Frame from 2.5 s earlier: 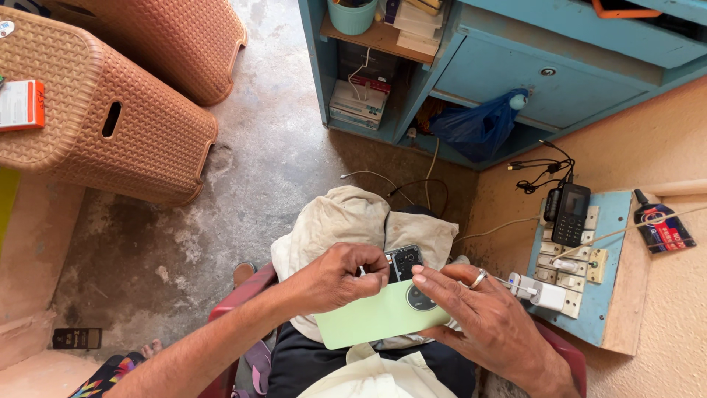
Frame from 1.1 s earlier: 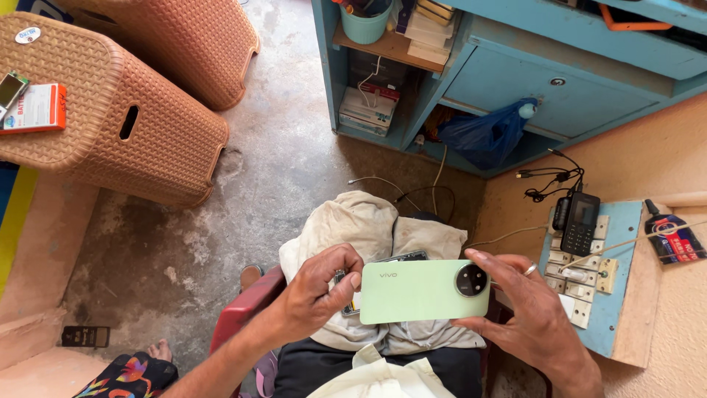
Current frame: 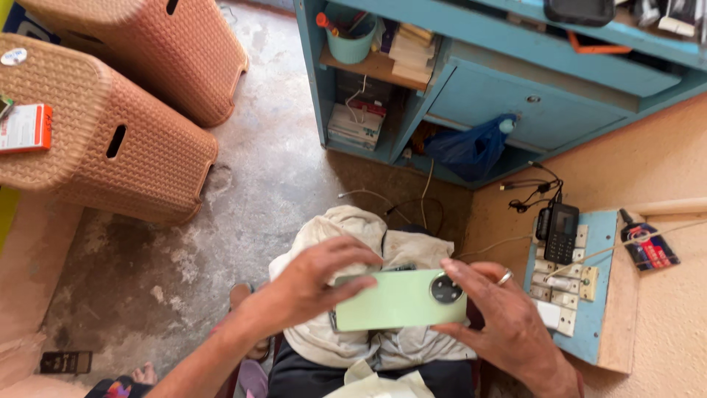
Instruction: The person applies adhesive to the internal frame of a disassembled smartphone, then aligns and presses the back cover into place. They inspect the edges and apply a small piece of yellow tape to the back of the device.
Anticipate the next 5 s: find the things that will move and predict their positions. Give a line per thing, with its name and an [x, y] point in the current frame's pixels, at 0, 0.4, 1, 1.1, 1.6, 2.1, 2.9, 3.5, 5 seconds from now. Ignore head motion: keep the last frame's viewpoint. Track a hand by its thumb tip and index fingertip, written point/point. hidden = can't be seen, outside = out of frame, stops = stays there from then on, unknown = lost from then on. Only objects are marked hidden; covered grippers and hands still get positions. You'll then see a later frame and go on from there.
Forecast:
mint green phone back cover: [400, 300] [394, 311] [390, 314] [387, 317] [398, 297] [397, 283] [410, 299] [414, 276] [435, 274]
smartphone body: [387, 271] [387, 271] [387, 271] [387, 271] [387, 271] [387, 271] [387, 271] [387, 271] [381, 303]
left hand: [370, 285]/[377, 262] [394, 295]/[407, 278] [388, 295]/[397, 283] [385, 295]/[405, 281] [332, 281]/[335, 280] [344, 294]/[341, 286] [261, 317]/[251, 317] [325, 292]/[320, 281] [352, 323]/[376, 255]
right hand: [435, 329]/[451, 261] [426, 333]/[440, 269] [422, 337]/[433, 273] [421, 340]/[432, 275] [431, 334]/[448, 262] [425, 325]/[449, 254] [445, 333]/[452, 261] [441, 314]/[452, 245] [456, 320]/[481, 251]

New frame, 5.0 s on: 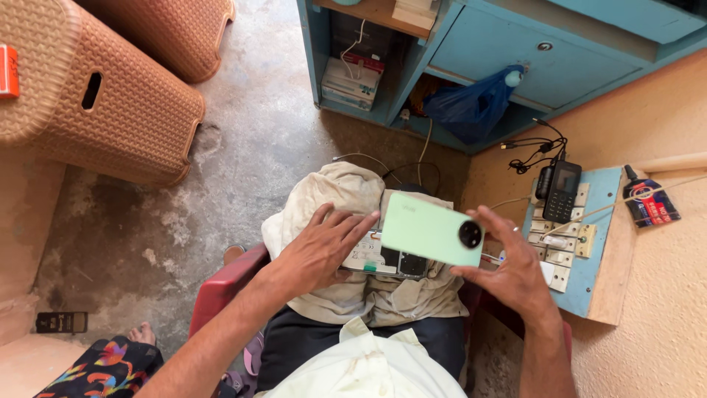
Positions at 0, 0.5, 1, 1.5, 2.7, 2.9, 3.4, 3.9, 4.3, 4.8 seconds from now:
mint green phone back cover: [432, 231] [422, 238] [385, 255] [382, 255] [381, 255] [381, 254] [380, 253] [380, 255] [378, 256] [373, 262]
left hand: [347, 278]/[372, 210] [364, 293]/[366, 269] [332, 282]/[314, 225] [336, 267]/[327, 211] [324, 206]/[313, 207] [323, 234]/[332, 212] [336, 256]/[335, 223] [333, 257]/[333, 224] [331, 259]/[332, 227] [325, 252]/[334, 246]
right hand: [451, 275]/[479, 208] [440, 280]/[470, 218] [409, 294]/[427, 230] [405, 293]/[420, 228] [405, 293]/[419, 229] [405, 291]/[420, 229] [404, 291]/[419, 224] [411, 282]/[437, 237] [425, 264]/[428, 245] [420, 273]/[428, 245]

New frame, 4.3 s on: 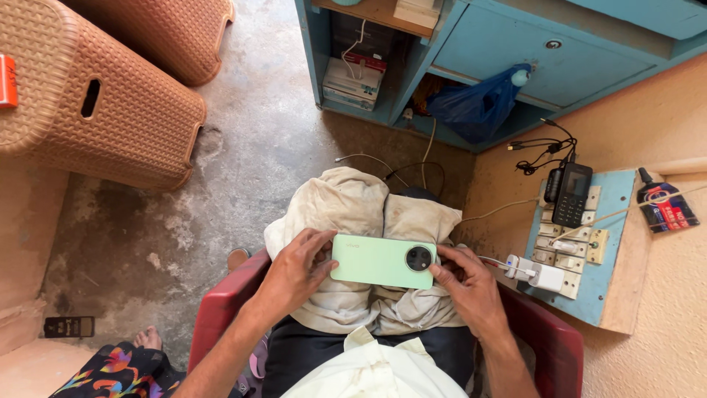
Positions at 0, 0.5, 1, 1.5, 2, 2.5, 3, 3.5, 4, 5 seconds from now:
mint green phone back cover: [382, 262] [377, 268] [379, 276] [380, 284] [379, 294] [354, 279] [356, 279] [361, 307] [370, 323] [370, 335]
smartphone body: [382, 262] [377, 266] [379, 275] [380, 283] [379, 293] [354, 279] [356, 279] [361, 307] [371, 323] [370, 335]
left hand: [334, 266]/[335, 234] [328, 260]/[337, 252] [327, 266]/[339, 259] [337, 283]/[336, 270] [332, 285]/[338, 279] [309, 264]/[318, 268] [314, 270]/[323, 269] [362, 288]/[350, 291] [384, 300]/[380, 294] [393, 304]/[386, 300]
right hand: [431, 270]/[434, 250] [425, 280]/[433, 251] [435, 284]/[430, 268] [430, 284]/[431, 271] [431, 290]/[421, 289] [415, 313]/[401, 282] [416, 291]/[403, 282] [415, 300]/[402, 295] [413, 289]/[403, 283] [400, 294]/[394, 291]

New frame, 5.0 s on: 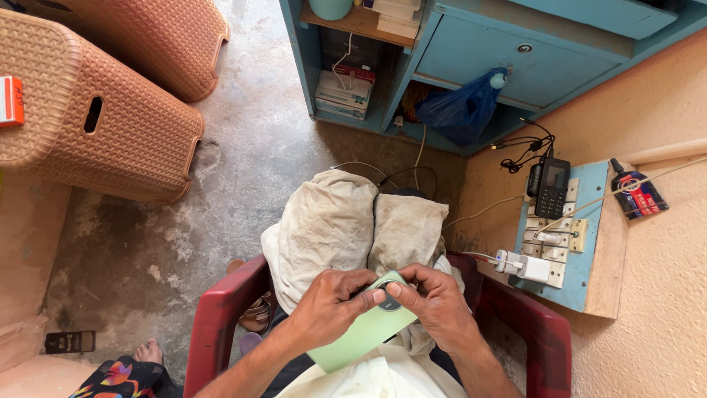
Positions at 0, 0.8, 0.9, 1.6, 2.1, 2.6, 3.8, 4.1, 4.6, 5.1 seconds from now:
mint green phone back cover: [365, 328] [370, 301] [375, 299] [382, 290] [391, 281] [391, 282] [373, 251] [387, 274] [376, 284] [370, 290]
smartphone body: [365, 328] [370, 301] [375, 299] [382, 290] [391, 281] [391, 282] [373, 251] [387, 274] [376, 284] [370, 290]
left hand: [384, 296]/[379, 294] [371, 267]/[374, 264] [374, 267]/[376, 261] [373, 266]/[381, 263] [383, 278]/[389, 275] [385, 279]/[387, 281] [365, 267]/[370, 264] [375, 288]/[383, 281] [367, 281]/[377, 273] [360, 283]/[375, 270]
right hand: [393, 288]/[388, 286] [404, 254]/[389, 247] [405, 250]/[389, 245] [411, 238]/[398, 250] [416, 222]/[403, 227] [427, 225]/[400, 223] [392, 271]/[379, 268] [407, 249]/[403, 267] [393, 262]/[386, 249] [420, 240]/[408, 236]

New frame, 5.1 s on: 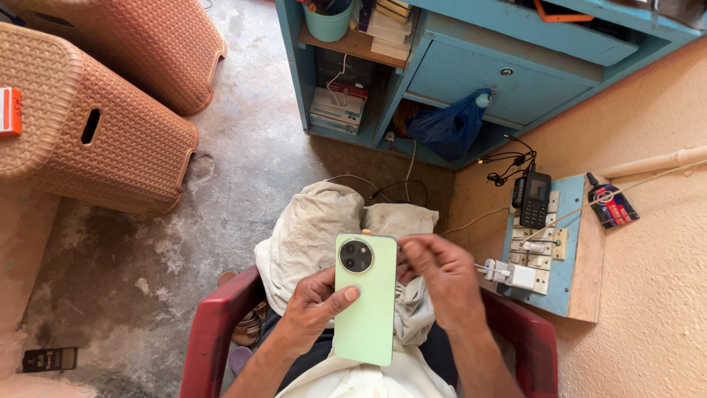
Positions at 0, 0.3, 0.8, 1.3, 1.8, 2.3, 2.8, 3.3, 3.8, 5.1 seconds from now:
mint green phone back cover: [365, 300] [363, 303] [361, 294] [364, 293] [334, 239] [344, 255] [345, 257] [352, 264] [367, 286] [354, 257]
smartphone body: [365, 300] [363, 303] [361, 294] [364, 293] [334, 239] [344, 255] [345, 257] [352, 264] [367, 286] [354, 257]
left hand: [355, 292]/[369, 280] [353, 293]/[368, 283] [352, 288]/[362, 281] [359, 286]/[363, 285] [324, 224]/[310, 192] [338, 241]/[321, 187] [335, 246]/[313, 198] [350, 262]/[323, 207] [364, 282]/[350, 225] [337, 221]/[339, 201]
right hand: [412, 250]/[401, 246] [409, 248]/[401, 254] [399, 256]/[391, 252] [391, 252]/[383, 245] [367, 289]/[355, 274] [372, 281]/[359, 277] [369, 285]/[361, 267] [371, 271]/[367, 273] [388, 251]/[377, 251] [382, 256]/[367, 251]

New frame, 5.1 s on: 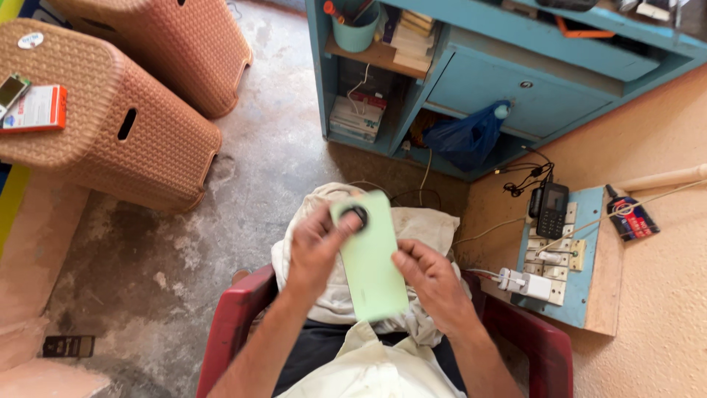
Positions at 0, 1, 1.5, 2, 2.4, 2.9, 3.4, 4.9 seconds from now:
mint green phone back cover: [370, 256] [357, 249] [327, 262] [314, 271] [322, 267] [319, 260] [322, 263] hidden
smartphone body: [370, 256] [354, 249] [328, 261] [316, 268] [321, 269] [316, 264] [320, 267] [341, 254]
left hand: [356, 220]/[358, 201] [332, 237]/[342, 222] [333, 279]/[338, 260] [328, 291]/[331, 273] [338, 291]/[338, 271] [328, 283]/[330, 266] [328, 285]/[331, 268] [354, 270]/[357, 260]
right hand: [398, 257]/[383, 253] [400, 291]/[374, 280] [379, 305]/[387, 288] [381, 311]/[382, 297] [389, 296]/[399, 294] [402, 306]/[407, 291] [381, 313]/[393, 291] [381, 294]/[391, 292]

